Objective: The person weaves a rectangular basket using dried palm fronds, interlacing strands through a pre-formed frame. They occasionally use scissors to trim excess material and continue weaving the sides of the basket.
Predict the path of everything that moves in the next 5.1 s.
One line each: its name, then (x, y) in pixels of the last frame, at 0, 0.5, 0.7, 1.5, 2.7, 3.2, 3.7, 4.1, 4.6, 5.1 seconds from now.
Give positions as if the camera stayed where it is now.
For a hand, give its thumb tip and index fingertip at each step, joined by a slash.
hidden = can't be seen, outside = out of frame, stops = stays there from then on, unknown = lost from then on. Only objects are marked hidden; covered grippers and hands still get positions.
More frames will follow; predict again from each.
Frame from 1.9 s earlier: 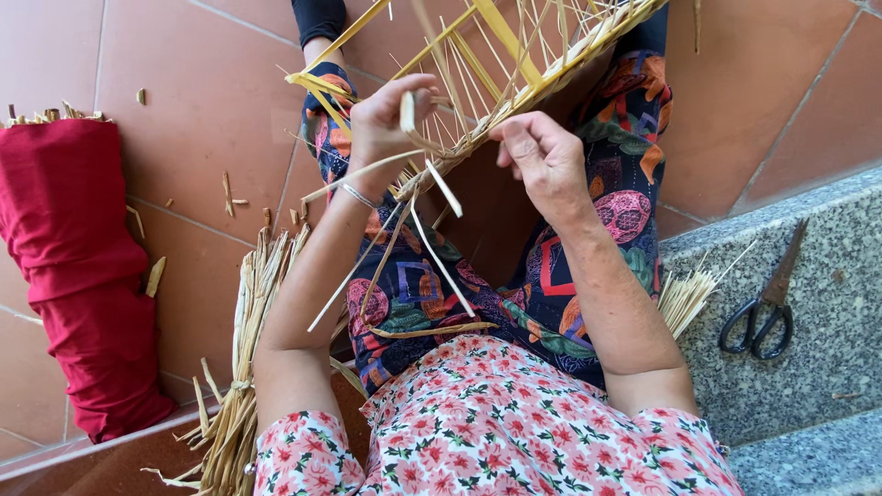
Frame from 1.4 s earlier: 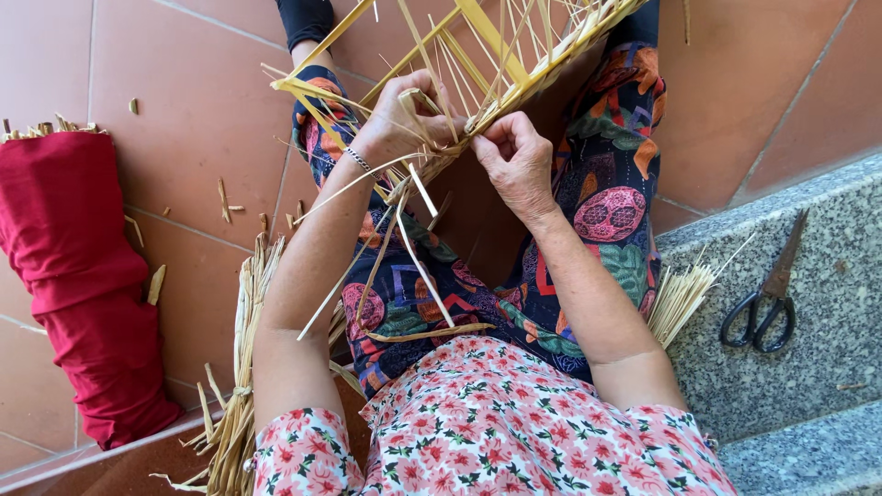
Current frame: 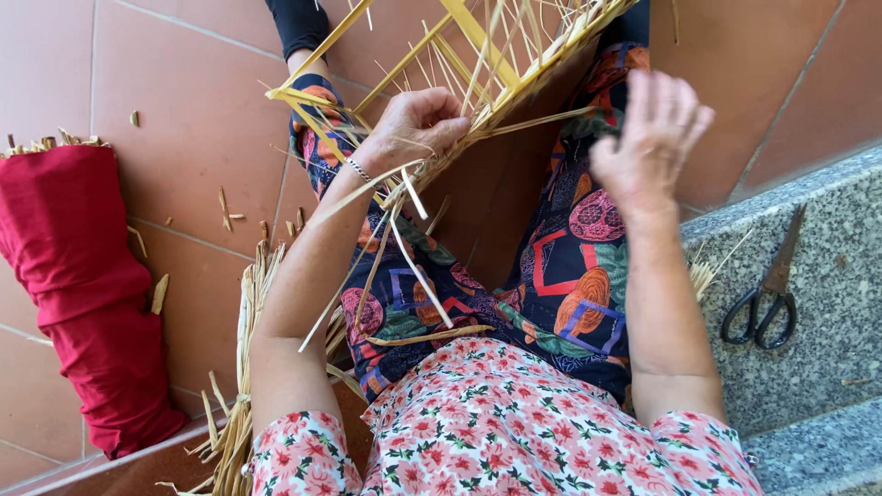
dried palm weaving strand: (531, 124) (488, 140) (492, 139) (524, 120) (448, 110) (473, 134) (533, 135) (522, 142) (540, 148) (472, 103)
left hand: (467, 123)/(460, 124) (455, 116)/(450, 123) (445, 112)/(442, 125) (459, 121)/(421, 78) (454, 126)/(445, 124) (457, 122)/(458, 110) (468, 127)/(465, 123) (471, 122)/(468, 120) (460, 125)/(456, 98) (442, 88)/(453, 45)
right hand: (617, 140)/(640, 78) (492, 149)/(498, 147) (495, 142)/(506, 143) (533, 122)/(515, 148) (469, 136)/(479, 131) (500, 140)/(505, 143) (593, 143)/(600, 105) (499, 139)/(515, 134) (518, 149)/(508, 132) (492, 104)/(496, 139)

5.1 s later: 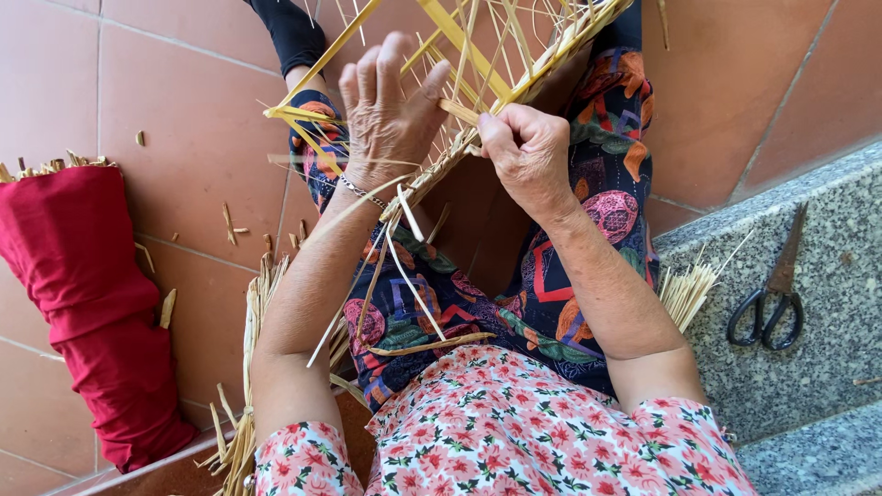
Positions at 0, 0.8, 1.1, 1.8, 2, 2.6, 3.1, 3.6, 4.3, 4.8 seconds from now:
dried palm weaving strand: (466, 114) (490, 125) (476, 126) (454, 125) (442, 108) (439, 124) (452, 119) (517, 133) (527, 137) (508, 138)
left hand: (437, 100)/(445, 58) (444, 111)/(420, 71) (453, 115)/(421, 82) (440, 107)/(447, 95) (443, 94)/(444, 93) (464, 120)/(466, 112) (472, 135)/(468, 126) (459, 144)/(472, 139) (471, 114)/(464, 122) (449, 114)/(455, 109)
right hand: (485, 114)/(491, 149) (500, 141)/(503, 160) (486, 152)/(493, 165) (490, 125)/(483, 129) (486, 142)/(496, 136) (480, 135)/(495, 135) (481, 145)/(490, 133) (559, 131)/(562, 132) (498, 136)/(512, 132) (523, 137)/(518, 129)

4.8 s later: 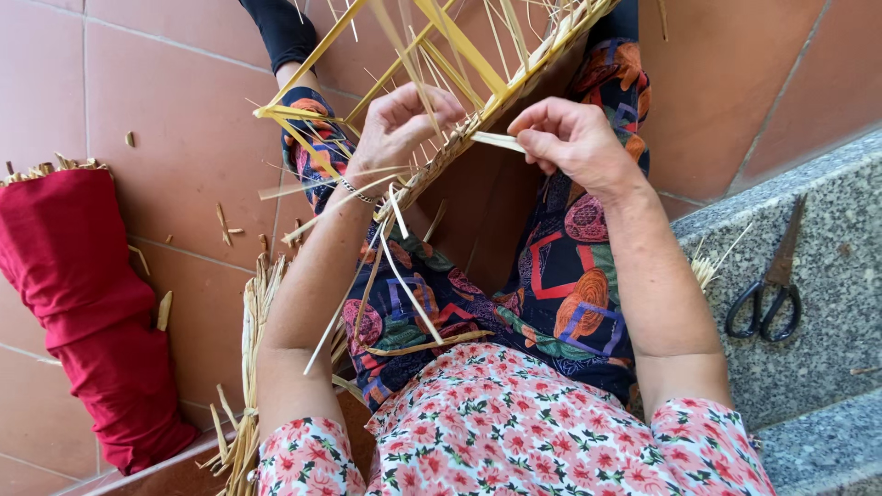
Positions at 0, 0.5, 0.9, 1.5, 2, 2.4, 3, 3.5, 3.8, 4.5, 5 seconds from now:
dried palm weaving strand: (503, 141) (472, 138) (449, 124) (445, 104) (444, 116) (523, 147) (529, 156) (475, 124) (454, 118) (467, 115) (493, 117)
left hand: (443, 117)/(449, 112) (461, 131)/(430, 89) (454, 119)/(457, 109) (465, 131)/(461, 117) (471, 138)/(467, 123) (456, 142)/(472, 130) (453, 136)/(458, 126) (465, 134)/(445, 79) (457, 97)/(457, 84) (479, 114)/(468, 98) (479, 119)/(483, 103)
right hand: (518, 139)/(513, 131) (492, 152)/(496, 178) (499, 121)/(487, 126) (476, 134)/(488, 136) (487, 144)/(490, 143) (572, 166)/(577, 150) (533, 147)/(517, 135) (483, 135)/(502, 153) (498, 109)/(502, 106) (492, 118)/(503, 118) (525, 120)/(527, 123)

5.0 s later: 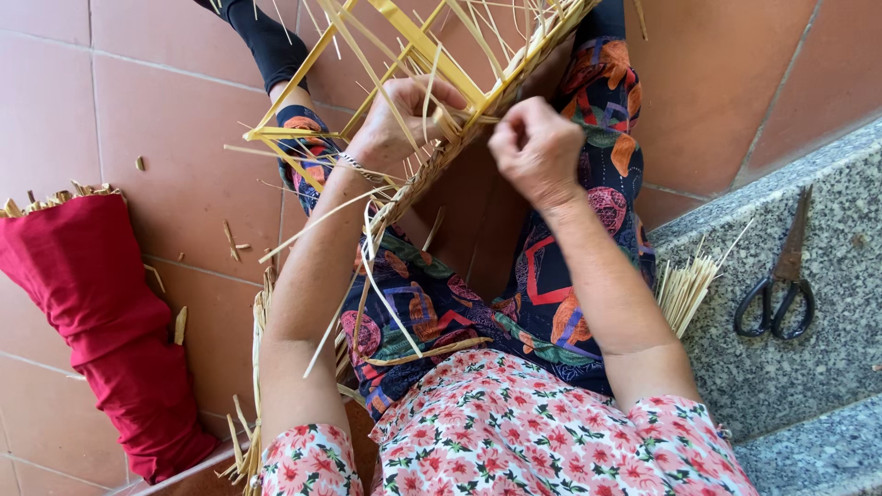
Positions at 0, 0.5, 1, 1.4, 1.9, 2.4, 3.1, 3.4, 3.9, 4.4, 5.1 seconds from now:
dried palm weaving strand: (475, 120) (520, 125) (500, 181) (479, 108) (477, 111) (469, 116) (482, 116) (499, 114) (476, 112) (467, 125) (481, 141)
left hand: (461, 122)/(465, 107) (454, 99)/(461, 107) (472, 121)/(478, 104) (435, 70)/(395, 14) (424, 72)/(426, 64) (461, 104)/(452, 98) (466, 111)/(463, 101) (467, 108)/(467, 106) (473, 77)/(467, 61) (451, 86)/(462, 60) (461, 88)/(473, 75)
right hand: (507, 121)/(509, 124) (571, 115)/(577, 119) (497, 83)/(486, 82) (480, 119)/(489, 115) (478, 112)/(494, 116) (473, 116)/(487, 115) (520, 107)/(526, 113) (568, 90)/(570, 95) (513, 82)/(510, 76) (494, 104)/(507, 110) (490, 102)/(504, 103)

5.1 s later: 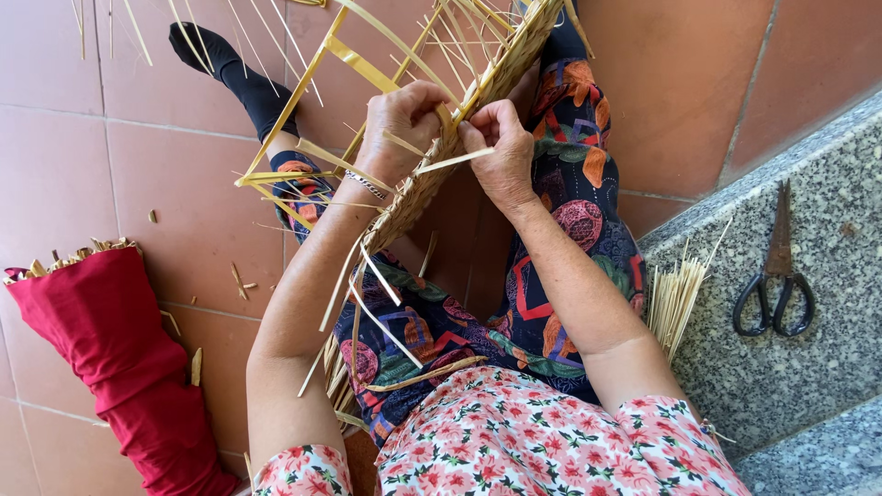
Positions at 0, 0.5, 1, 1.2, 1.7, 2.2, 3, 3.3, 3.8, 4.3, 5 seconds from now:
dried palm weaving strand: (458, 160) (439, 149) (442, 161) (443, 156) (446, 156) (462, 177) (443, 170) (444, 178) stops
left hand: (433, 112)/(443, 99) (441, 115)/(447, 104) (445, 117)/(451, 114) (446, 116)/(447, 114) (443, 130)/(454, 112) (457, 131)/(454, 113) (457, 94)/(455, 92) (461, 115)/(457, 112) (462, 114)/(465, 112) (463, 123)/(465, 114) (448, 108)/(462, 98)
right hand: (462, 122)/(475, 122) (458, 135)/(462, 124) (459, 136)/(466, 129) (460, 131)/(466, 128) (500, 134)/(502, 136) (476, 123)/(477, 126) (474, 118)/(486, 120) (473, 119)/(486, 121) (478, 118)/(483, 113) (490, 124)/(502, 126) (480, 115)/(481, 119)

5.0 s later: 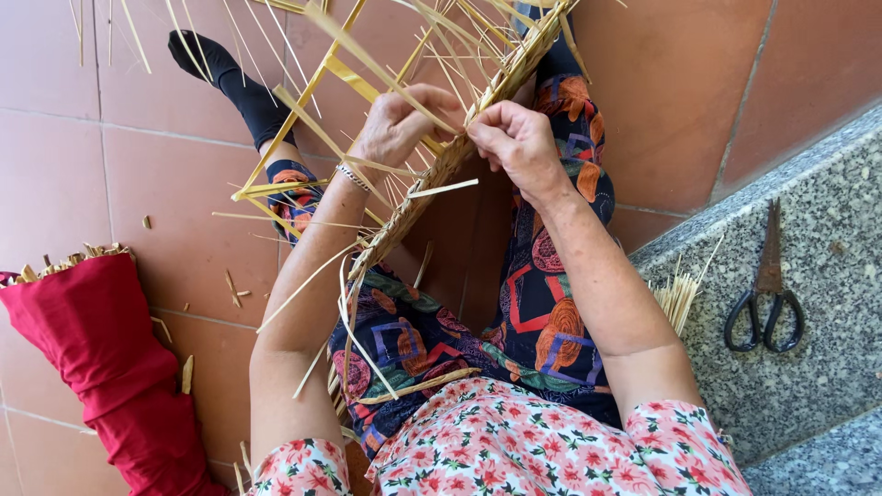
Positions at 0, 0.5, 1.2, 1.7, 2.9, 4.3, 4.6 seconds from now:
woven basket with yellow frame: (419, 107) (413, 113) (421, 110) (418, 111) (412, 150) (431, 167) (399, 168)
black-handled scissors: (769, 282) (769, 282) (769, 282) (769, 282) (769, 282) (778, 321) (570, 260)
left hand: (443, 122)/(457, 112) (458, 120)/(452, 110) (457, 122)/(454, 123) (453, 128)/(462, 123) (324, 266)/(336, 260) (334, 261)/(343, 254) (314, 252)/(323, 253)
right hand: (474, 129)/(475, 133) (470, 130)/(479, 123) (471, 126)/(481, 125) (478, 132)/(483, 131) (507, 72)/(544, 19) (734, 302)/(766, 294) (613, 305)/(556, 258)

